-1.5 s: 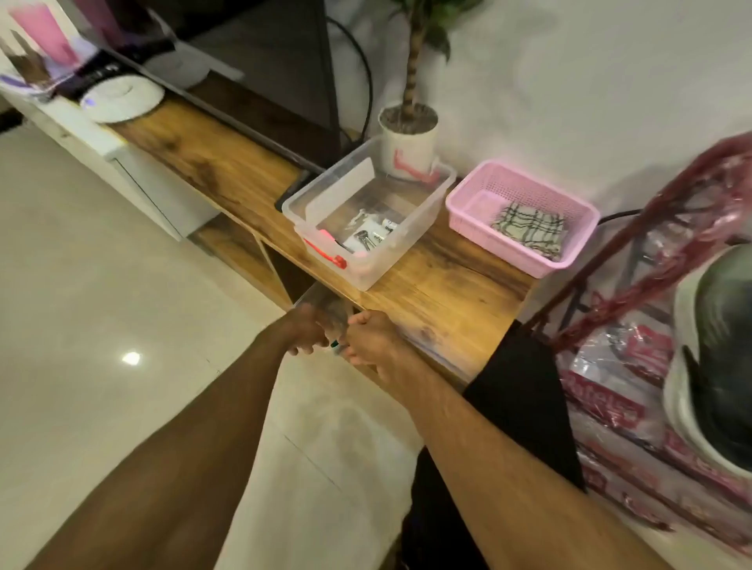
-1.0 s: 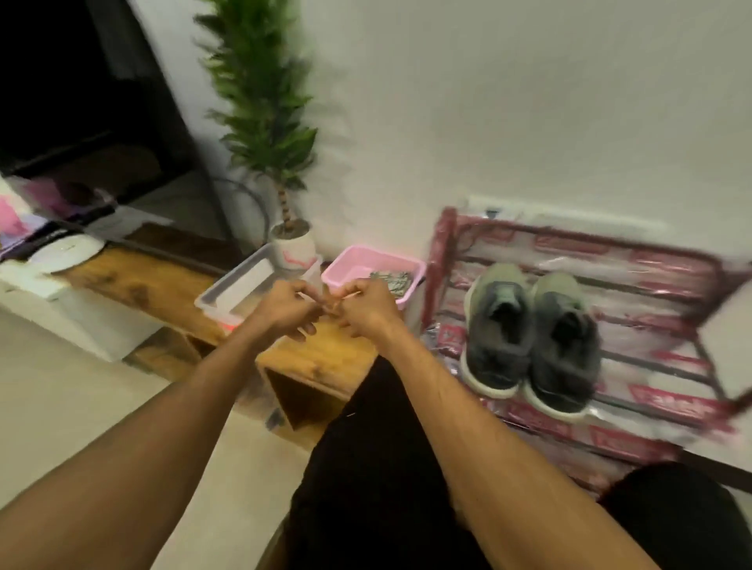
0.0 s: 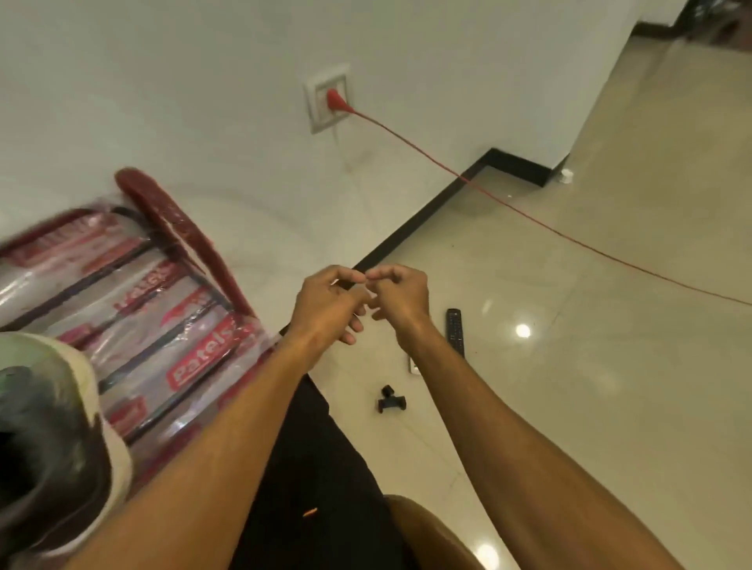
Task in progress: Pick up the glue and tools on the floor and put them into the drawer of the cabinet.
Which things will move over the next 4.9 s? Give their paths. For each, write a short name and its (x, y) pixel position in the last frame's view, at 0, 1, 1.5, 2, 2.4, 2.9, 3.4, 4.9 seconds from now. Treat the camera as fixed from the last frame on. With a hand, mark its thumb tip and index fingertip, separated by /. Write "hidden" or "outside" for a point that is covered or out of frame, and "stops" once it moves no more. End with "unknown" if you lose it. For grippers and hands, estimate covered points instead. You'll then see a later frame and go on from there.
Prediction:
black phone holder clamp: (391, 401) (391, 401) (393, 398) (391, 379) (383, 356) (381, 348) (385, 340) (276, 262)
white glue bottle with blue cap: (414, 364) (414, 364) (414, 364) (414, 364) (414, 364) (414, 364) (414, 364) (386, 249)
left hand: (365, 294)/(367, 280) (380, 362)/(384, 347) (384, 360)/(383, 351) (375, 362)/(378, 347) (385, 358)/(381, 341) (384, 350)/(380, 346) (389, 340)/(383, 336) (277, 254)/(266, 241)
right hand: (376, 284)/(367, 279) (402, 397)/(400, 384) (404, 405)/(399, 394) (403, 385)/(398, 381) (393, 362)/(383, 357) (403, 353)/(399, 344) (412, 352)/(425, 348) (364, 267)/(380, 245)

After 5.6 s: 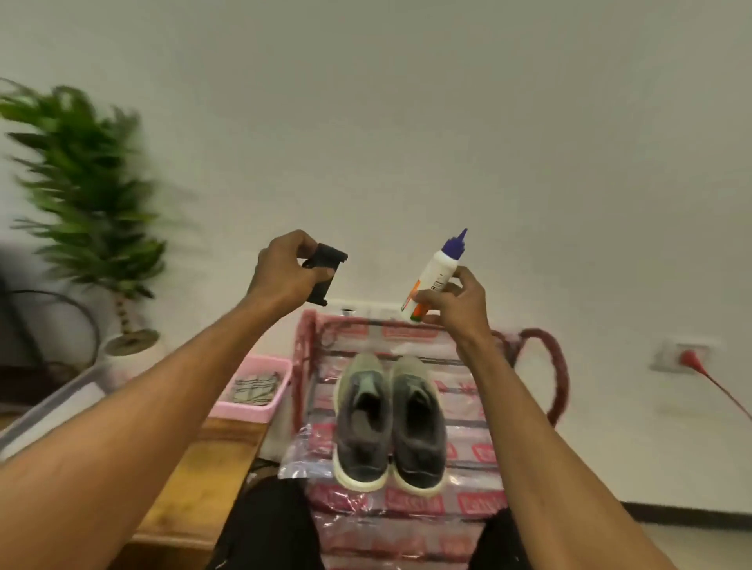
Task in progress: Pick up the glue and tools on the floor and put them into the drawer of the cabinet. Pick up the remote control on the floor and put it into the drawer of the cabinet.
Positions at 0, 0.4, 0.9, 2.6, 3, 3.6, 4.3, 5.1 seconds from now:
black phone holder clamp: (323, 273) (54, 345) outside (65, 567) outside outside outside hidden
white glue bottle with blue cap: (435, 277) (182, 315) (3, 505) hidden hidden outside outside hidden
left hand: (327, 266)/(319, 252) (62, 340)/(32, 336) outside (52, 562)/(46, 564) (52, 568)/outside outside (35, 477)/(41, 491) (524, 332)/(523, 335)
right hand: (416, 302)/(434, 280) (158, 350)/(183, 312) outside unknown

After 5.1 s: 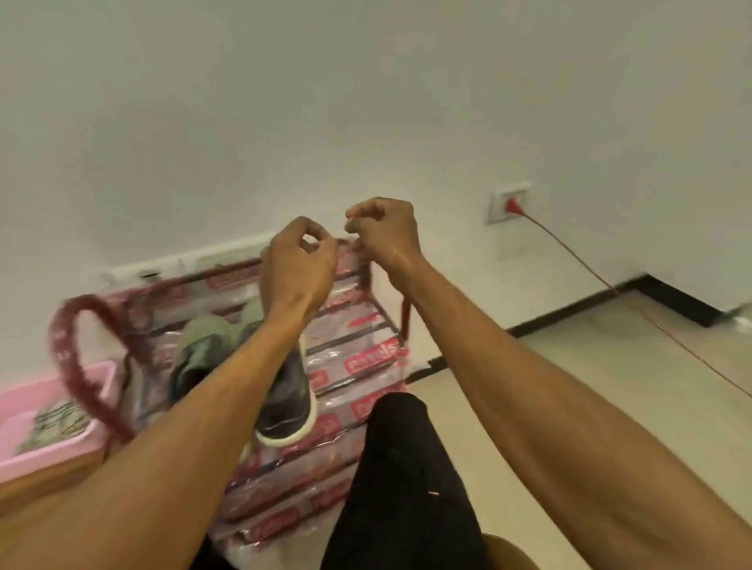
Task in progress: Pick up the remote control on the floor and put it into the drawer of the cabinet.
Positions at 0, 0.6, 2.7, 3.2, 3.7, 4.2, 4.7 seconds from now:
black remote control: hidden (593, 410) (560, 435) (553, 418) (536, 359) (476, 225) (74, 210)
left hand: (330, 237)/(332, 240) (530, 362)/(529, 359) (520, 413)/(523, 404) (506, 413)/(511, 401) (479, 364)/(484, 354) (392, 262)/(405, 247) (15, 253)/(31, 236)
right hand: (355, 231)/(347, 221) (543, 366)/(537, 360) (547, 454)/(558, 464) (538, 431)/(537, 437) (518, 377)/(519, 372) (458, 255)/(470, 236) (113, 268)/(124, 226)

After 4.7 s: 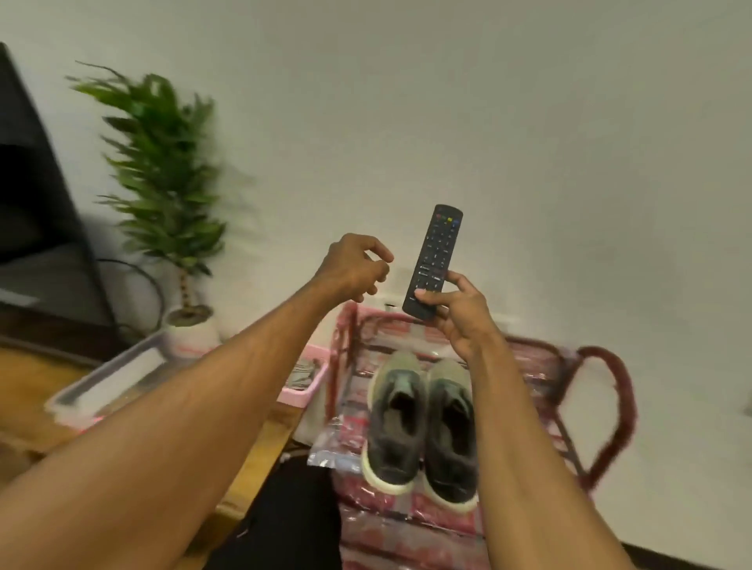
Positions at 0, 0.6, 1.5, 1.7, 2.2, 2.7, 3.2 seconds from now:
black remote control: (432, 262) (174, 353) (10, 543) outside (47, 555) (96, 522) (115, 517)
left hand: (379, 271)/(390, 264) (147, 336)/(149, 355) (7, 527)/(2, 538) (14, 556)/(9, 569) (52, 551)/(39, 552) (87, 527)/(81, 520) (110, 526)/(103, 514)
right hand: (413, 300)/(426, 275) (183, 397)/(184, 363) (50, 547)/(48, 524) (47, 567)/(51, 547) outside/(80, 540) (71, 562)/(98, 536) (71, 562)/(112, 527)

